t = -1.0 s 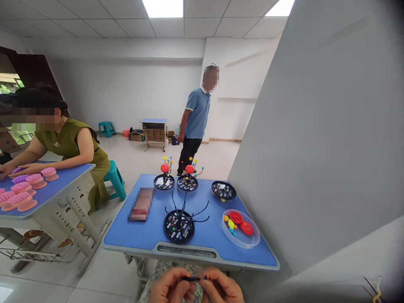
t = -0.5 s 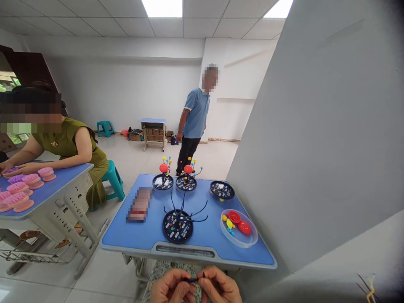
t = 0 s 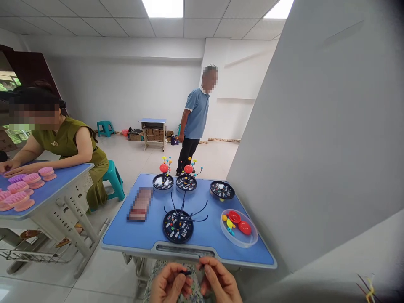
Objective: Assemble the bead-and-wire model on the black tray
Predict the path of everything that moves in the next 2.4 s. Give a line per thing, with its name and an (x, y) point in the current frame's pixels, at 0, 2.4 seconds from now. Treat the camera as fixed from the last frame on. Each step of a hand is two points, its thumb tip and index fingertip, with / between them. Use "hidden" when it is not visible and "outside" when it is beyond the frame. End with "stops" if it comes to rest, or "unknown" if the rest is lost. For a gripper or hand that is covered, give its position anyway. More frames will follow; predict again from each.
left hand: (182, 268)/(186, 272) (188, 274)/(192, 278)
right hand: (203, 264)/(198, 261) (196, 274)/(194, 275)

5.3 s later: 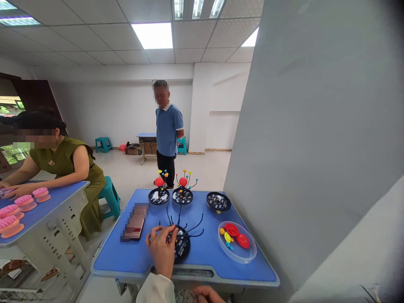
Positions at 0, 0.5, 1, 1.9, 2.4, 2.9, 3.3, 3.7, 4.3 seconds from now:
red plastic half-sphere: (243, 241) (243, 241) (243, 241) hidden hidden hidden hidden hidden outside
red plastic half-sphere: (232, 230) (232, 230) (232, 230) (232, 230) (232, 230) (232, 230) (232, 230) (231, 229) (181, 289)
left hand: (176, 227)/(175, 225) (175, 227)/(176, 226) (174, 228)/(175, 225) (174, 231)/(173, 223) (170, 235)/(175, 231) (171, 236)/(174, 229) (170, 235)/(173, 229) (168, 235)/(171, 227) outside/(180, 271)

